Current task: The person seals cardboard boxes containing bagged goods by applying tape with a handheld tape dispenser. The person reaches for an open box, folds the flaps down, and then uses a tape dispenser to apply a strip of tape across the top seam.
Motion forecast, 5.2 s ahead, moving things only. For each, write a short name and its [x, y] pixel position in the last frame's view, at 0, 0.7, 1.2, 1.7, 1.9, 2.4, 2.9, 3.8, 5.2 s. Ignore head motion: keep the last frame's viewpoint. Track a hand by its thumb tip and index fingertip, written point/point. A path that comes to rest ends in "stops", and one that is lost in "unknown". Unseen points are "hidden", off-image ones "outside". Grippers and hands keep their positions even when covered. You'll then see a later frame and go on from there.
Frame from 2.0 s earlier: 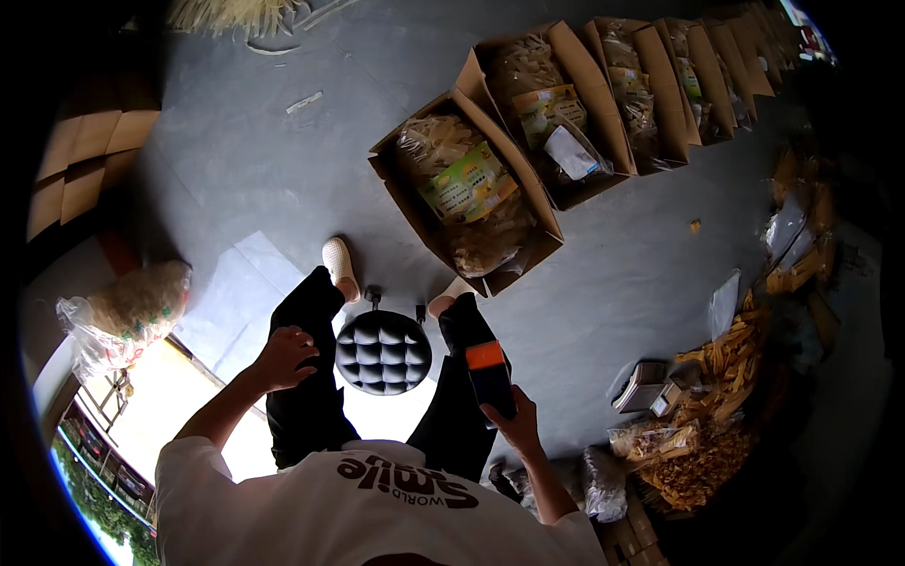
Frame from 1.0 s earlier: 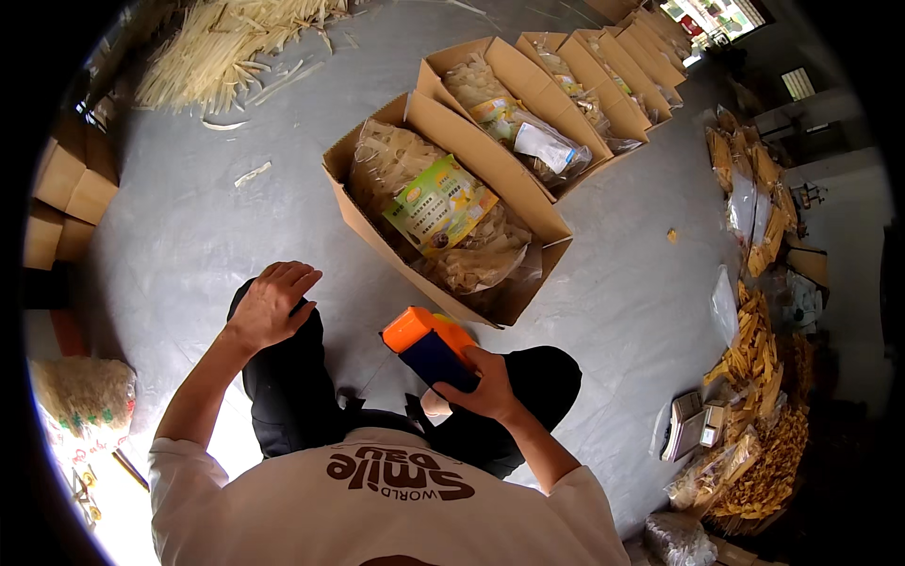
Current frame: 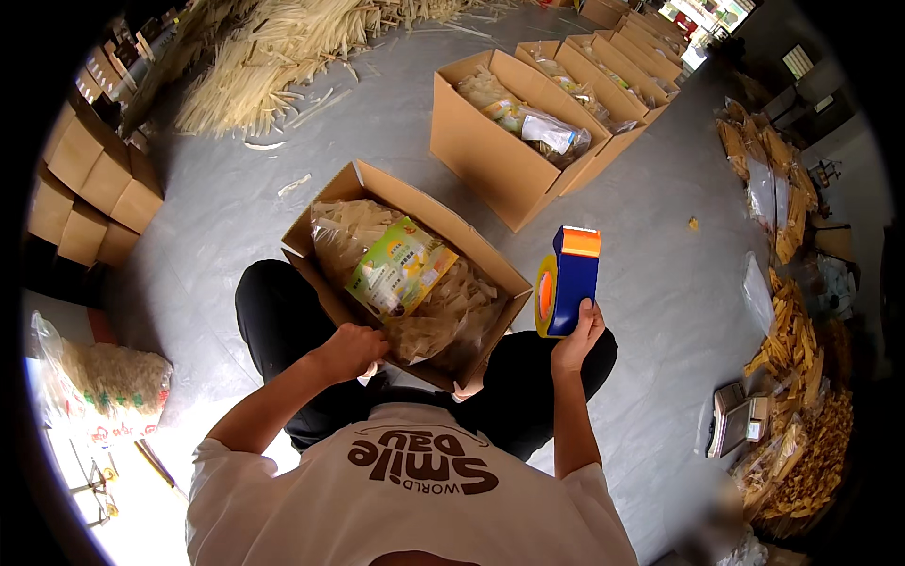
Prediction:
blue and orange tape dispenser: [568, 283] [544, 270] [536, 270] [536, 270] [543, 272] [537, 271] [533, 273] [530, 273] [545, 281]
small packet with white label: hidden [421, 312] [454, 350] [456, 346] [457, 344] [459, 339] [459, 333] [462, 315] [485, 335]
left hand: [373, 358]/[375, 351] [416, 281]/[415, 289] [454, 338]/[465, 326] [471, 351]/[479, 332] [475, 351]/[479, 335] [467, 307]/[482, 300] [443, 350]/[471, 318] [453, 375]/[487, 338] [467, 374]/[484, 355]
right hand: [591, 299]/[572, 301] [555, 284]/[547, 289] [546, 285]/[542, 291] [549, 282]/[541, 293] [553, 284]/[546, 294] [549, 285]/[543, 294] [545, 286]/[541, 295] [543, 287]/[541, 297] [556, 290]/[549, 300]

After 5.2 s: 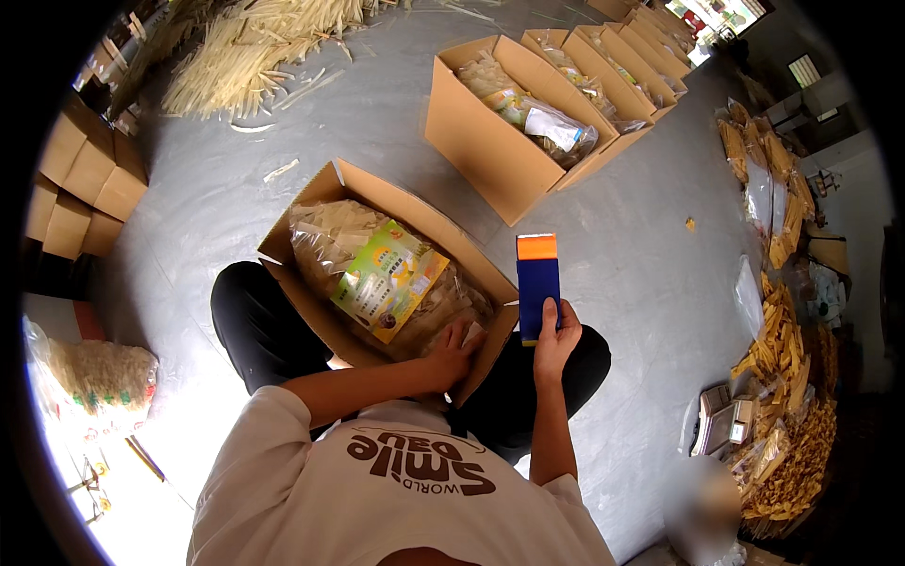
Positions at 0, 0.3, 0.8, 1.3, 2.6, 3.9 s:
blue and orange tape dispenser: [539, 287] [540, 286] [554, 316] [523, 329] [504, 324] [246, 185]
cardboard box: [387, 282] [387, 282] [394, 277] [394, 276] [377, 266] [365, 262]
clear bag of dried goods with green label: [389, 280] [389, 280] [389, 280] [389, 278] [368, 271] [385, 273]
small packet with white label: [472, 335] [465, 344] [469, 343] [471, 338] [437, 327] hidden
left hand: [454, 374]/[471, 354] [451, 378]/[470, 350] [299, 223]/[294, 207] [302, 222]/[295, 221] [284, 230]/[276, 228] [265, 183]/[259, 186]
right hand: [550, 299]/[542, 307] [552, 297]/[544, 309] [536, 325]/[545, 316] [492, 336]/[531, 342] [486, 324]/[504, 323] [316, 239]/[321, 220]

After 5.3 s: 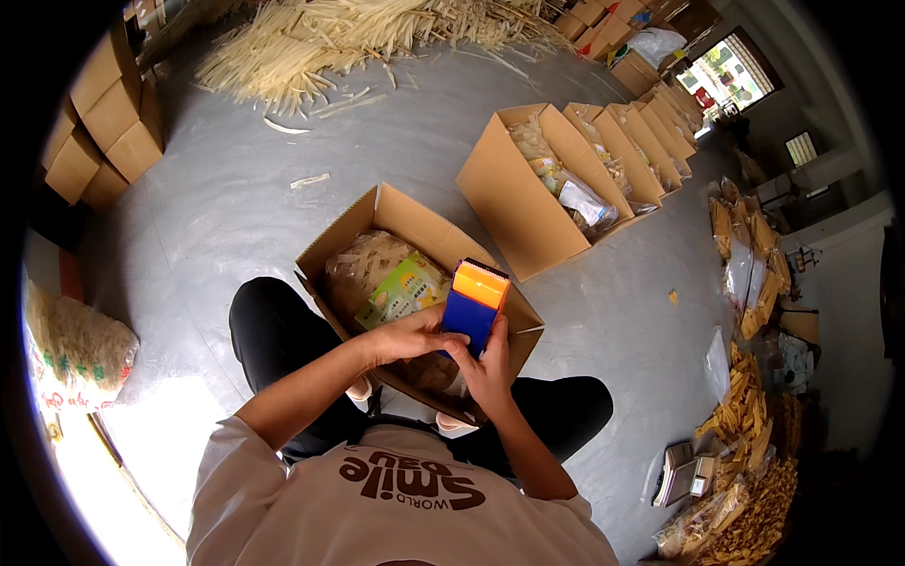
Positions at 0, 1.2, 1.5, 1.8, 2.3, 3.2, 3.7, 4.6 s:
blue and orange tape dispenser: [474, 307] [502, 334] [487, 329] [488, 330] [514, 326] [466, 332] [452, 305] [565, 255]
left hand: [465, 347]/[476, 327] [377, 301]/[375, 256] [366, 326]/[369, 264] [326, 364]/[356, 297] [369, 306]/[370, 283] [369, 303]/[377, 275] [383, 304]/[372, 236] [394, 290]/[385, 254]
right hand: [453, 338]/[473, 315] [501, 325]/[489, 336] [478, 319]/[469, 329] [481, 322]/[473, 333] [520, 313]/[509, 316] [457, 336]/[461, 341] [447, 319]/[446, 320] [580, 261]/[568, 262]

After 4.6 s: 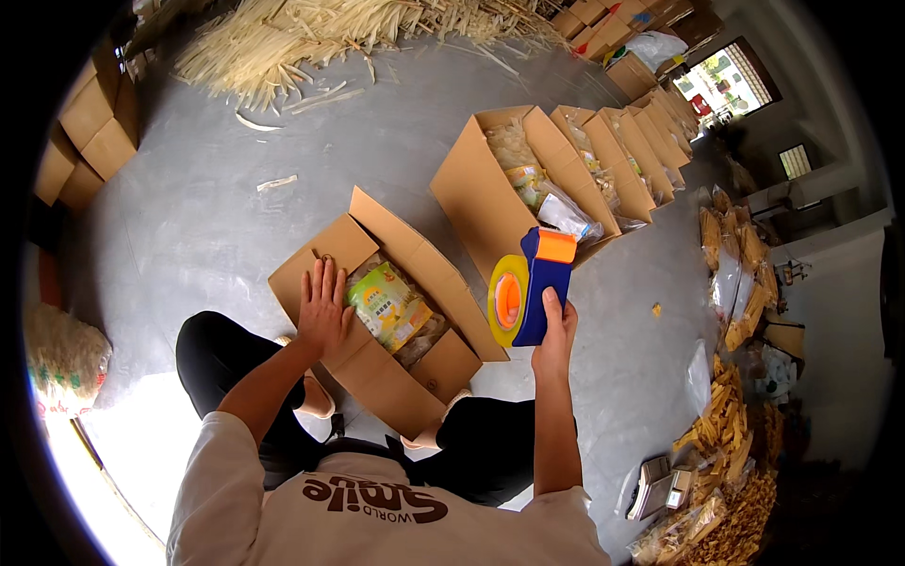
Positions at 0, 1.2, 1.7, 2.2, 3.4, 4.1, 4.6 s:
blue and orange tape dispenser: [532, 287] [487, 362] [479, 358] stops
cardboard box: [389, 311] [374, 318] stops
left hand: [350, 307]/[340, 269] [342, 320]/[325, 284] [348, 319]/[331, 283] [356, 324]/[343, 286] [373, 343]/[374, 304] stops
right hand: [550, 290]/[538, 288] [465, 362]/[472, 362] [403, 275]/[398, 269] [376, 307]/[389, 271] [493, 237]/[487, 235] [409, 267]/[403, 284] [384, 308]/[408, 283]

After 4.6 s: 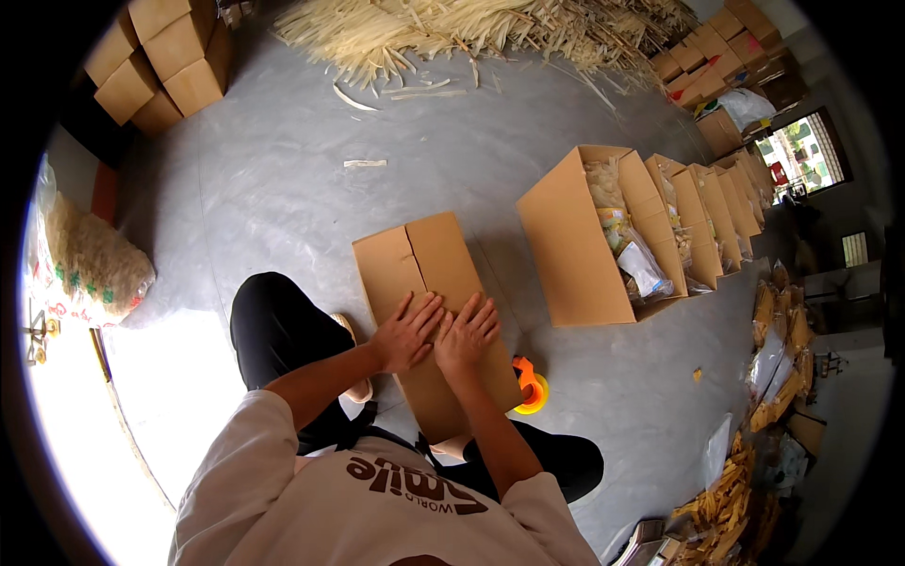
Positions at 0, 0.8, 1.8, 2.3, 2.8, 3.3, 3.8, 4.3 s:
blue and orange tape dispenser: [529, 386] [529, 386] [529, 386] [529, 386] [529, 386] [524, 389] [521, 370] [444, 284]
cardboard box: [436, 327] [421, 342] [430, 344] [420, 344] [418, 344] [418, 345] [424, 346] [428, 349]
left hand: [432, 347]/[442, 309] [394, 275]/[385, 232] [412, 267]/[407, 243] [400, 268]/[393, 246] stops
right hand: [450, 315]/[480, 296] [424, 333]/[452, 311] [540, 298]/[530, 299] [514, 290]/[500, 290] [459, 302]/[468, 293] [494, 391]/[505, 396] [512, 374]/[523, 379] [468, 296]/[463, 293]

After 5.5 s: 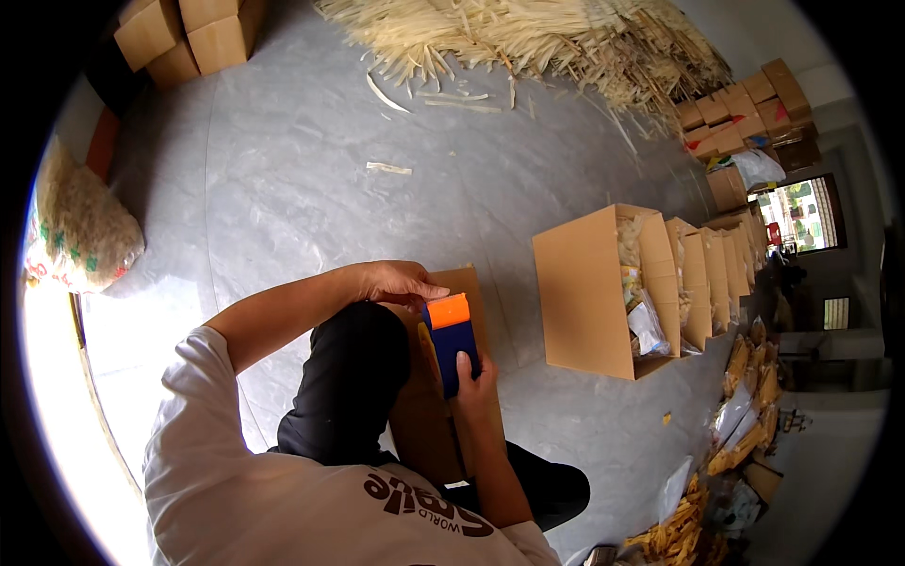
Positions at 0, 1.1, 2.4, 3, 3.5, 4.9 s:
blue and orange tape dispenser: [448, 344] [458, 344] [447, 330] [454, 331] [447, 325] [444, 334]
left hand: [450, 292]/[442, 307] [430, 294]/[432, 270] [427, 290]/[436, 272] [433, 307]/[441, 298] [428, 296]/[432, 294] [404, 237]/[399, 240]
right hand: [460, 354]/[457, 351] [486, 345]/[470, 342] [475, 329]/[459, 341] [484, 329]/[464, 340] [469, 319]/[460, 332] [453, 341]/[452, 348]

